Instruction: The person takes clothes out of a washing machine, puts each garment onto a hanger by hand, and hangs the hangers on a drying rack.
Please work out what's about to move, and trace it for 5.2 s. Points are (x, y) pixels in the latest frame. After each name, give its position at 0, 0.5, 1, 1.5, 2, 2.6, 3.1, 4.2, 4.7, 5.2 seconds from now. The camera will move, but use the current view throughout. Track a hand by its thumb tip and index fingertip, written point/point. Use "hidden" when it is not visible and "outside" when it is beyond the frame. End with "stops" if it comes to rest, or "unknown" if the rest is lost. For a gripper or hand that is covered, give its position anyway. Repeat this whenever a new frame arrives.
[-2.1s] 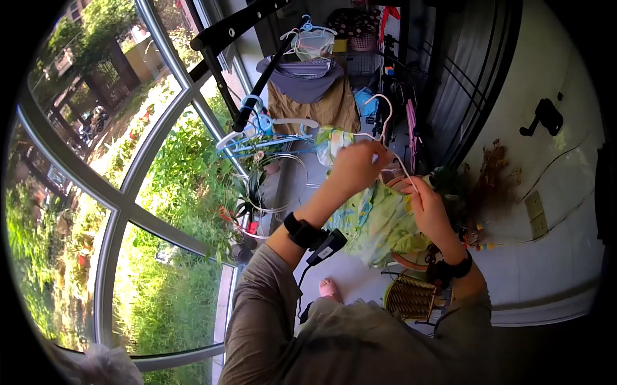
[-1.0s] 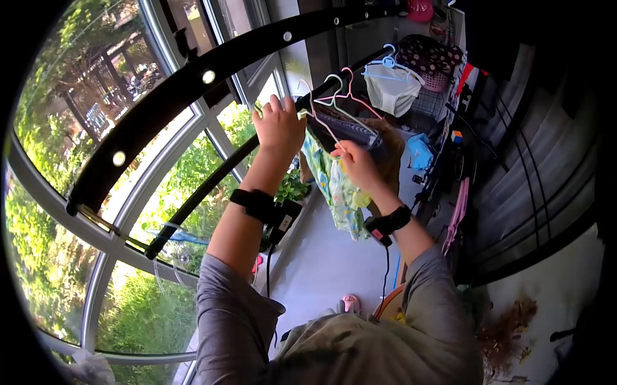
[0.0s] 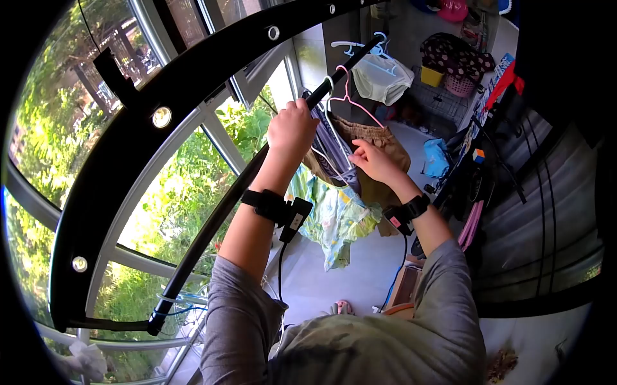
green floral dress: (333, 212) (339, 211) (342, 211) (345, 221) (335, 214) (329, 189) (329, 189) hidden hidden hidden
pale pink hanger: (323, 157) (320, 151) (313, 154) (319, 154) (318, 149) (311, 151) (311, 151) hidden hidden hidden
left hand: (317, 118)/(299, 109) (316, 118)/(294, 112) (310, 118)/(293, 121) (324, 120)/(303, 117) (325, 123)/(301, 112) (414, 270)/(409, 238) outside unknown
right hand: (351, 157)/(352, 145) (354, 164)/(352, 157) (365, 195)/(370, 192) (360, 196)/(374, 191) (374, 210)/(384, 204) (369, 298)/(391, 296) outside unknown

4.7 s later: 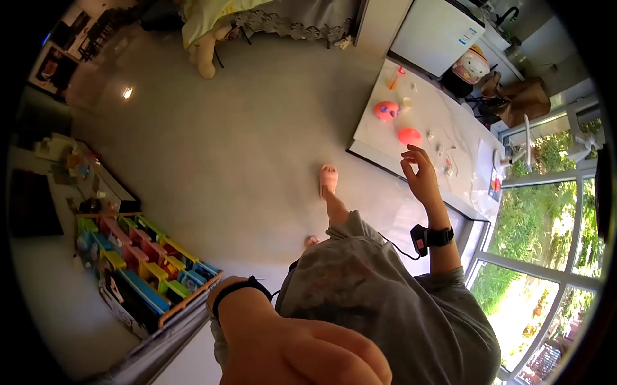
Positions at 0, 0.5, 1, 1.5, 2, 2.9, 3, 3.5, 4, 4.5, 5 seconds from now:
small black garment: hidden hidden hidden hidden hidden (430, 16) (430, 16) (430, 16) (402, 32) (393, 38) (402, 29)
right hand: (404, 159)/(405, 154) (387, 57)/(388, 55) (388, 27)/(390, 25) (413, 24)/(416, 26) (444, 20)/(445, 22) (486, 37)/(487, 38) (489, 38)/(490, 38) (479, 28)/(480, 28) stops

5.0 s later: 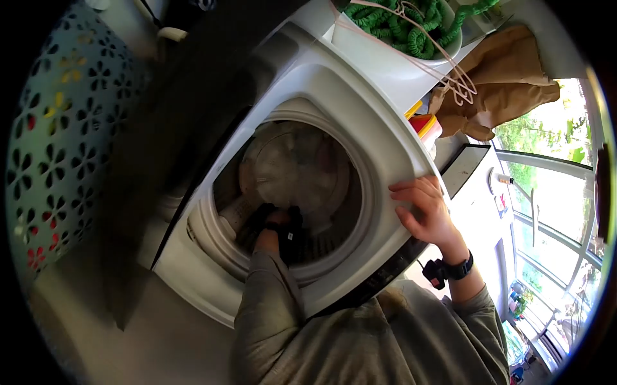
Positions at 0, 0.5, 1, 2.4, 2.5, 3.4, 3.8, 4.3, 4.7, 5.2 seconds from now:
small black garment: (260, 219) (309, 194) (408, 380) (402, 262) (397, 244) (388, 241) (392, 242) (390, 248) stops
pale pink hanger: (410, 29) (410, 29) (410, 29) (410, 29) (410, 29) (405, 13) (440, 19) (440, 10) outside (476, 32)
pale pink hanger: (405, 38) (405, 38) (405, 38) (405, 38) (405, 38) (405, 38) (402, 28) outside outside (444, 13)
left hand: (295, 221)/(288, 214) (281, 186)/(277, 194) unknown
right hand: (403, 208)/(400, 196) (396, 204)/(394, 196) (382, 233)/(358, 212) (473, 197)/(473, 194) (479, 191)/(477, 178) (428, 33)/(425, 27) (453, 44)/(448, 39) (438, 18)/(433, 14) outside (472, 59)/(463, 52)

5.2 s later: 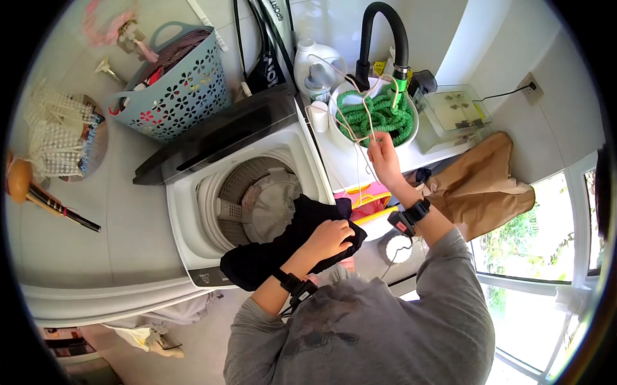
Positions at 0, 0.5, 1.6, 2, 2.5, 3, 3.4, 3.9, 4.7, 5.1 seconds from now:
small black garment: (286, 243) (290, 243) outside outside outside outside outside outside outside outside
pale pink hanger: (368, 120) (409, 202) (164, 375) (186, 378) outside outside outside outside hidden hidden
pale pink hanger: (347, 111) (361, 159) hidden hidden hidden hidden hidden hidden hidden hidden
left hand: (349, 242)/(350, 235) (349, 246)/(356, 231) outside outside outside outside outside outside outside outside
right hand: (371, 139)/(370, 136) (430, 192)/(412, 181) (177, 382)/(173, 377) outside/(187, 384) outside outside outside unknown

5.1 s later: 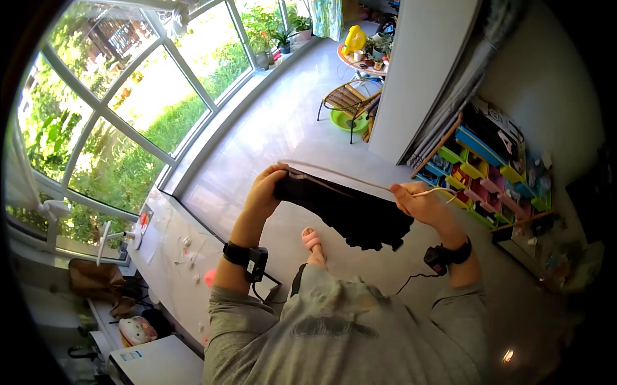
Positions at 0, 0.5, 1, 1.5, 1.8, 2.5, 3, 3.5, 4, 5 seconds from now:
small black garment: (347, 212) (274, 114) (243, 87) (254, 59) (251, 47) (255, 51) (237, 34) (227, 30) (235, 36) (251, 42)
pale pink hanger: (376, 187) (301, 110) (272, 76) (265, 46) (268, 41) (269, 23) (261, 27) (241, 34) (252, 30) (271, 21)
left hand: (283, 168)/(288, 164) (231, 104)/(231, 98) (217, 77)/(218, 74) (221, 67)/(221, 65) (228, 50)/(227, 48) (246, 53)/(249, 55) (238, 27)/(239, 28) (222, 24)/(224, 23) (219, 36)/(221, 34) (243, 48)/(245, 47)
right hand: (390, 185)/(407, 206) (308, 103)/(329, 114) (280, 66)/(294, 75) (270, 38)/(284, 42) (272, 34)/(283, 37) (272, 10)/(280, 18) (264, 21)/(269, 33) (247, 28)/(253, 39) (259, 22)/(265, 34) (277, 13)/(277, 26)

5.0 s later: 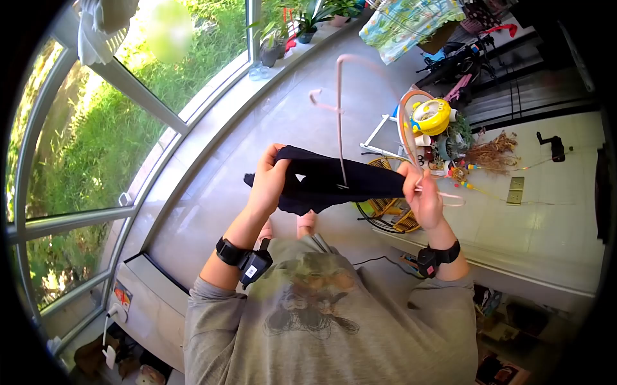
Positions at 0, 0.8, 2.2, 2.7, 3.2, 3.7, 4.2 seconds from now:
small black garment: (328, 181) (308, 176) (317, 169) (337, 157) (321, 160) (345, 184) (310, 161)
pale pink hanger: (400, 154) (362, 198) (347, 158) (410, 126) (414, 134) (383, 126) (334, 104)
left hand: (289, 151)/(294, 150) (276, 171)/(276, 174) (296, 173)/(299, 143) (232, 136)/(210, 109) (188, 119)/(175, 100) (300, 115)/(304, 107) (259, 95)/(260, 88)
right hand: (431, 168)/(409, 197) (395, 185)/(389, 205) (328, 158)/(340, 154) (414, 123)/(411, 135) (414, 128)/(412, 141) (388, 144)/(387, 125) (378, 139)/(371, 129)

